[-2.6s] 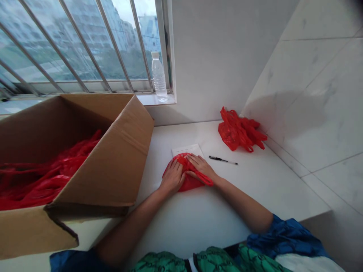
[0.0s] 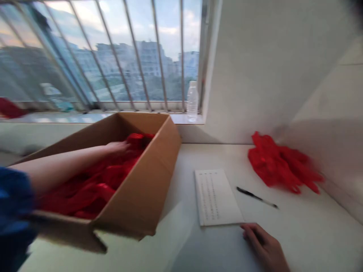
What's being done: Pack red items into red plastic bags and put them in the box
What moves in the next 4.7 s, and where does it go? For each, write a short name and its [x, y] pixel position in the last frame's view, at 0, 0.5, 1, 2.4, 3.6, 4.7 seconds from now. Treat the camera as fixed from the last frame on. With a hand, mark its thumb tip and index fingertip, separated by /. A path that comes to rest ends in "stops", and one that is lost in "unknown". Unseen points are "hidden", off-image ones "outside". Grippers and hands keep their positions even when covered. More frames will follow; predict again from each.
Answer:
knotted red plastic bag: hidden hidden [262, 162] [210, 193] [214, 184] [218, 178]
right hand: [244, 227]/[240, 229] [265, 193]/[261, 193] [265, 162]/[270, 158] [218, 183]/[213, 179] [219, 186]/[217, 175] [220, 186]/[225, 170]

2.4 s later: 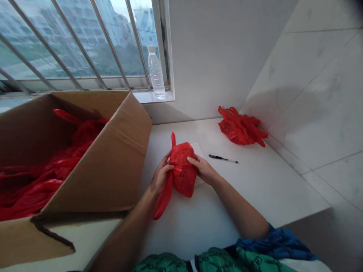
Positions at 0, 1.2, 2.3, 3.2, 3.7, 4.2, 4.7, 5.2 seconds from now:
knotted red plastic bag: [183, 168] [186, 159] [189, 153] [187, 152] [189, 158] [190, 165] [191, 167] [190, 170]
left hand: [175, 166]/[172, 150] [177, 163]/[176, 157] [180, 166]/[178, 155] [179, 163]/[175, 155] [186, 170]/[186, 161] [182, 165]/[182, 159] [185, 168]/[185, 161] [177, 162]/[180, 160]
right hand: [189, 157]/[185, 155] [189, 159]/[189, 151] [190, 159]/[195, 145] [193, 157]/[196, 145] unknown

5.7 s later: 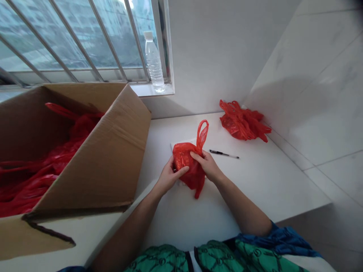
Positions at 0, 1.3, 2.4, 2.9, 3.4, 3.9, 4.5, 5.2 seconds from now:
knotted red plastic bag: [189, 165] [189, 160] [186, 166] [184, 165] [183, 165] [183, 165] [188, 185] outside
left hand: [187, 165]/[184, 155] [176, 157]/[175, 152] [182, 162]/[177, 151] [174, 157]/[172, 148] [183, 161]/[182, 148] [178, 160]/[175, 147] [184, 177]/[186, 160] outside
right hand: [191, 153]/[189, 154] [200, 148]/[198, 148] [189, 158]/[188, 160] [191, 156]/[190, 153] [182, 159]/[182, 147] [192, 152]/[188, 146] [202, 149]/[197, 153] [197, 157]/[196, 160]

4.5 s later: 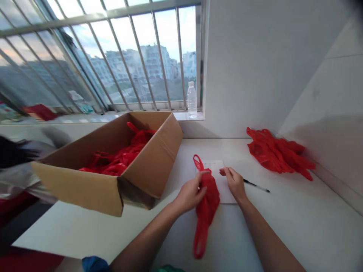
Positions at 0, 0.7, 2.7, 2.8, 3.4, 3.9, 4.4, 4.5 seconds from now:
knotted red plastic bag: [207, 198] [109, 119] [150, 132] stops
knotted red plastic bag: hidden hidden [259, 145] [261, 145] [236, 150] [213, 172] [209, 168] [210, 169]
left hand: [205, 188]/[208, 173] [122, 114]/[128, 104] [193, 217]/[201, 222] [199, 214]/[205, 219] [200, 177]/[203, 173] [198, 170]/[197, 165] [194, 167]/[193, 162] [194, 166]/[195, 162]
right hand: [224, 167]/[220, 171] [220, 175]/[218, 178] [262, 149]/[265, 145] [263, 154]/[269, 151] [247, 145]/[244, 143] [229, 166]/[230, 168] [223, 168]/[226, 172] [225, 166]/[226, 169]

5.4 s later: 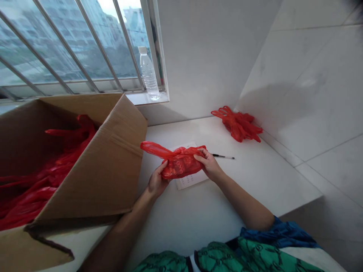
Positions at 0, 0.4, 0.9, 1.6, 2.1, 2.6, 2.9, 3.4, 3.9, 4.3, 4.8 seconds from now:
knotted red plastic bag: [183, 164] [189, 160] [186, 162] [185, 167] [185, 169] [185, 170] [192, 160] [183, 164] [185, 165] [185, 166] [182, 168]
left hand: [169, 160]/[174, 159] [188, 178]/[189, 166] [175, 162]/[171, 162] [174, 162]/[177, 162] [171, 162]/[177, 159] [171, 160]/[176, 161] [174, 162]/[175, 159] [176, 165]/[175, 161] [185, 158]/[184, 148] [189, 164]/[187, 150] [183, 167]/[181, 152]
right hand: [195, 155]/[195, 152] [201, 148]/[187, 151] [200, 150]/[182, 153] [192, 157]/[184, 160] [192, 157]/[183, 160] [192, 154]/[182, 159] [200, 150]/[191, 151] [191, 163]/[188, 157] [189, 164]/[187, 152] [187, 167]/[188, 155] [188, 164]/[185, 152]

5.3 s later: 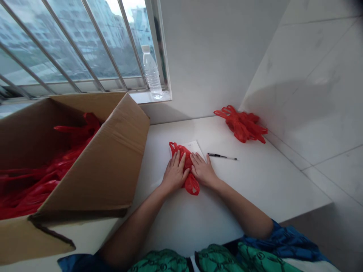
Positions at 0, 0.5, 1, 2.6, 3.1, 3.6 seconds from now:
knotted red plastic bag: [184, 165] [183, 167] [178, 180] [106, 143] [100, 142] [92, 141]
left hand: [189, 168]/[186, 154] [178, 159]/[173, 151] [174, 169]/[175, 156] [114, 146]/[113, 139] unknown
right hand: [192, 166]/[188, 155] [201, 154]/[196, 150] [200, 157]/[197, 155] [189, 177]/[188, 175] [187, 175]/[186, 174] [185, 172]/[183, 172]

